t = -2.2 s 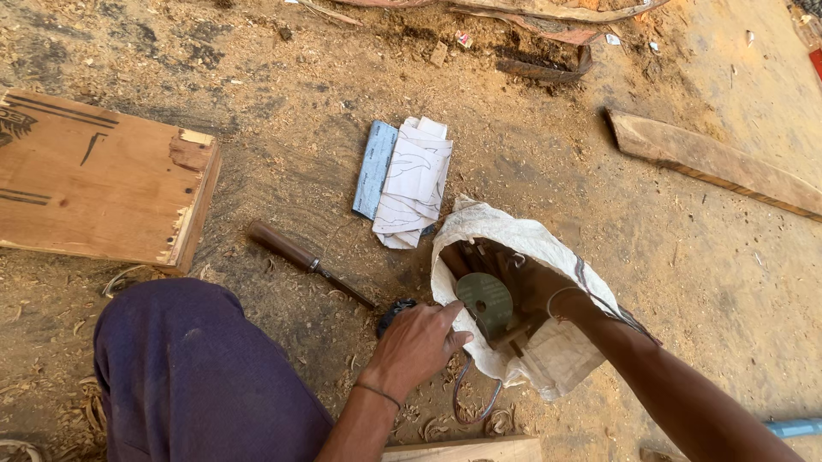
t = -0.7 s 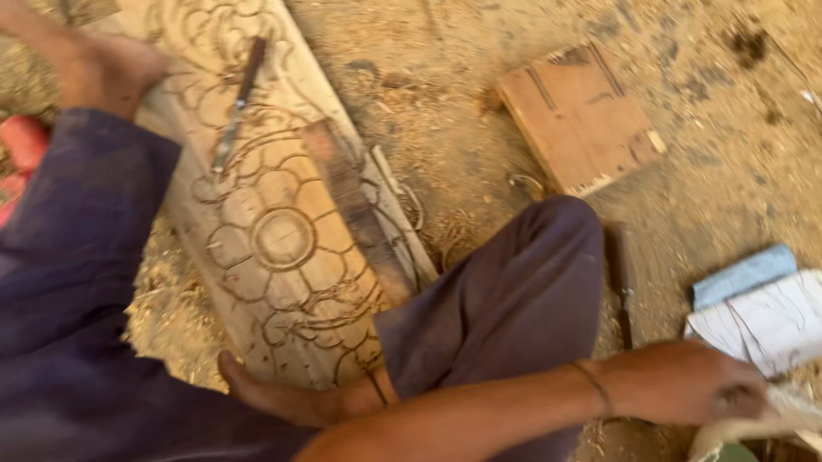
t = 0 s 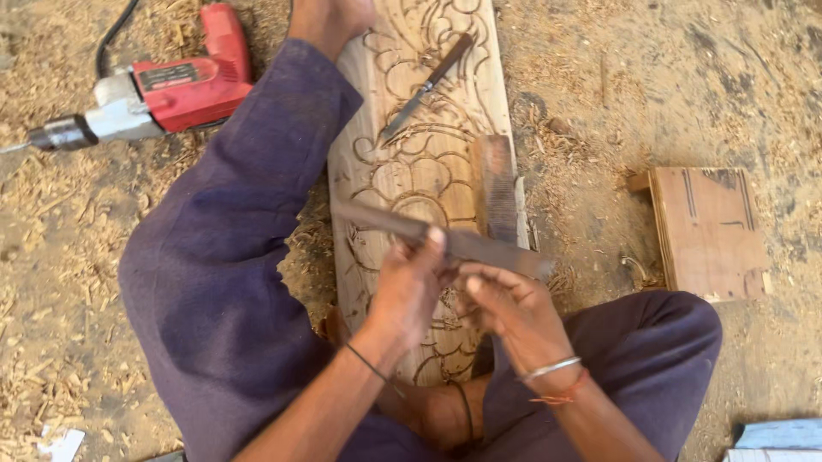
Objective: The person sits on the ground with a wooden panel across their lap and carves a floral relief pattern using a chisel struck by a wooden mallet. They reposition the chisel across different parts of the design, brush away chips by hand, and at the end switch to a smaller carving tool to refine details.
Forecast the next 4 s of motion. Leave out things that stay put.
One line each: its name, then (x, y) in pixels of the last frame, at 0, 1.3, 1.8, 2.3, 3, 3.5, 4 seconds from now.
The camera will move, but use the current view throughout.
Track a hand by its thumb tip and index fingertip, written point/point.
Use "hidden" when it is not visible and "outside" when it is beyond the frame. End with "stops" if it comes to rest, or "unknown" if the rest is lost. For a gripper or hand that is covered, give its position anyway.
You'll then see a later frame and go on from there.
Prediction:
wide flat chisel with dark wooden handle: (443, 240) (454, 111) (462, 107) (477, 110) (487, 114) (489, 117) (488, 121)
wooden block mallet: (498, 205) (497, 245) (522, 245) (650, 89) (615, 59) (608, 63) (638, 70)
left hand: (441, 227)/(453, 234) (452, 153)/(455, 143) (450, 166)/(454, 156) (455, 166)/(460, 159) (460, 170)/(459, 164) (457, 171)/(457, 164) (455, 175)/(456, 167)
right hand: (486, 280)/(471, 274) (478, 284)/(521, 224) (509, 250)/(518, 233) (625, 113)/(672, 49) (618, 92)/(642, 52) (614, 92)/(642, 44) (614, 102)/(640, 53)

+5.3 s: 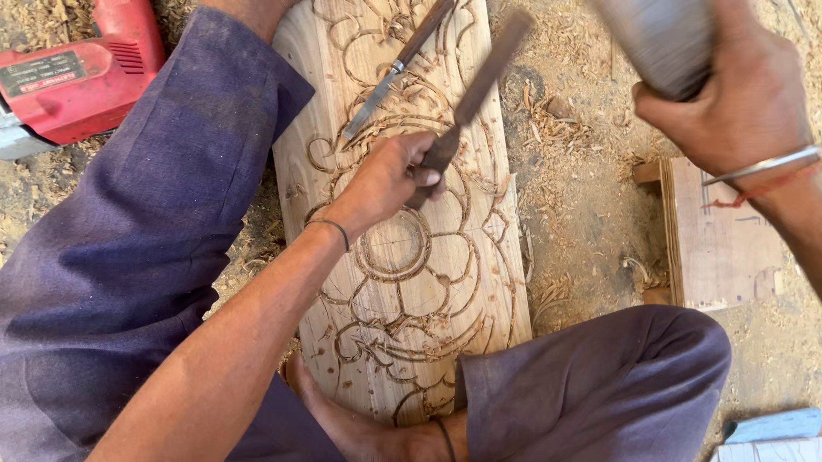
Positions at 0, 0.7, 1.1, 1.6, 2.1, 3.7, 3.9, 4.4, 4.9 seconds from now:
wide flat chisel with dark wooden handle: (466, 110) (460, 94) (465, 94) (472, 100) (476, 112) (450, 89) (449, 91) (448, 96) (447, 104)
wooden block mallet: (665, 49) (692, 66) (635, 23) (638, 29) (650, 40) (587, 12) (654, 70) (636, 22) (578, 21)
left hand: (438, 174)/(442, 169) (437, 160)/(436, 153) (436, 160)/(438, 149) (437, 163)/(439, 153) (436, 172)/(437, 162) (423, 158)/(428, 150) (424, 160)/(422, 150) (421, 162)/(419, 155) (418, 168)/(411, 161)
right hand: (640, 93)/outside (639, 74)/(703, 19) (614, 60)/(646, 8) (622, 61)/(656, 12) (623, 75)/(669, 11) (601, 39)/outside (597, 15)/(619, 10) (591, 49)/(620, 3) (601, 62)/outside

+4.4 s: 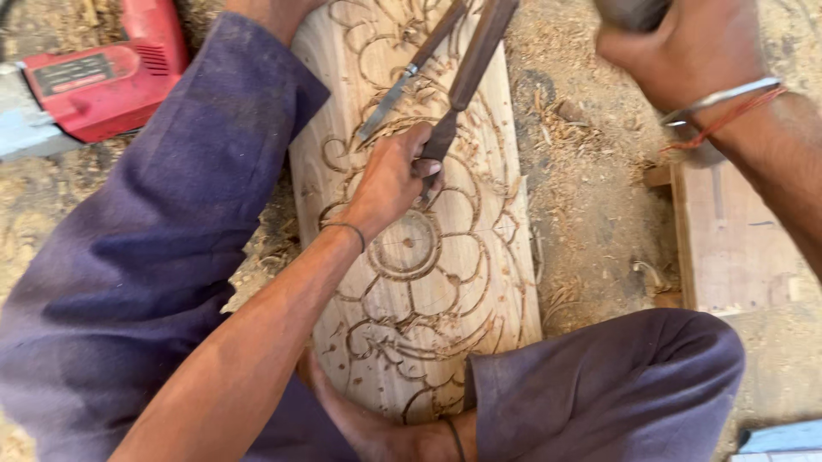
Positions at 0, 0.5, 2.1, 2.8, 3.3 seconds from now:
wide flat chisel with dark wooden handle: (460, 99) (459, 107) (465, 98) (434, 85) (442, 85)
wooden block mallet: (649, 26) (591, 25) (608, 24) (648, 15) hidden
left hand: (432, 164)/(430, 157) (429, 170)/(422, 163) (436, 162)/(434, 155) (419, 151)/(422, 143) (426, 152)/(428, 143)
right hand: (603, 52)/(633, 7) (613, 66)/outside (606, 60)/outside (615, 37)/outside unknown

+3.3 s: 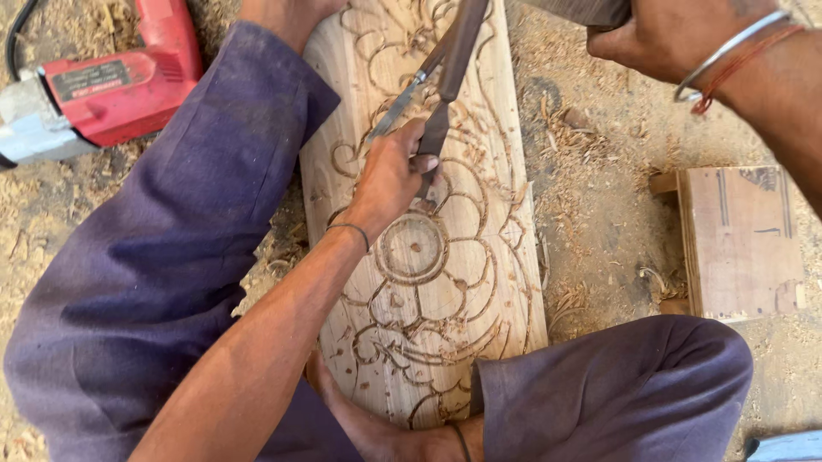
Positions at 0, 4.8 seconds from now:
wide flat chisel with dark wooden handle: (448, 92) (462, 114)
left hand: (431, 158)/(434, 149) (444, 178)/(449, 167)

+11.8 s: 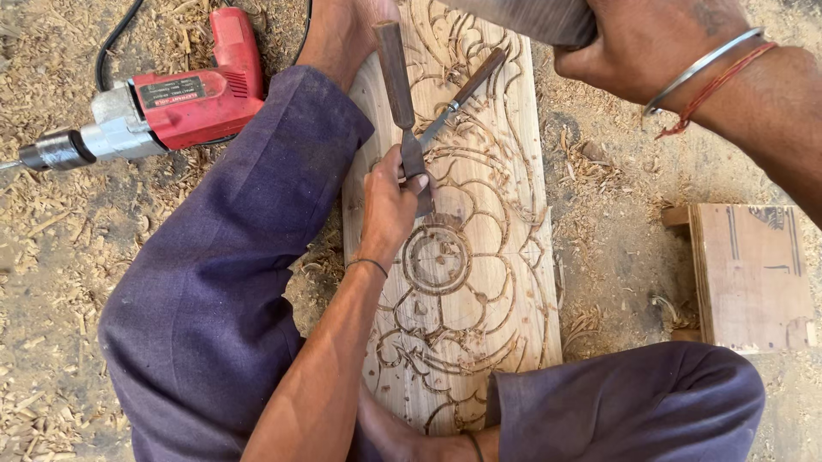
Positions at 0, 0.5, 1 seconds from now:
wooden block mallet: (539, 18) (498, 10) outside
right hand: (569, 50)/(596, 13) (514, 33)/(540, 16) (514, 40)/outside

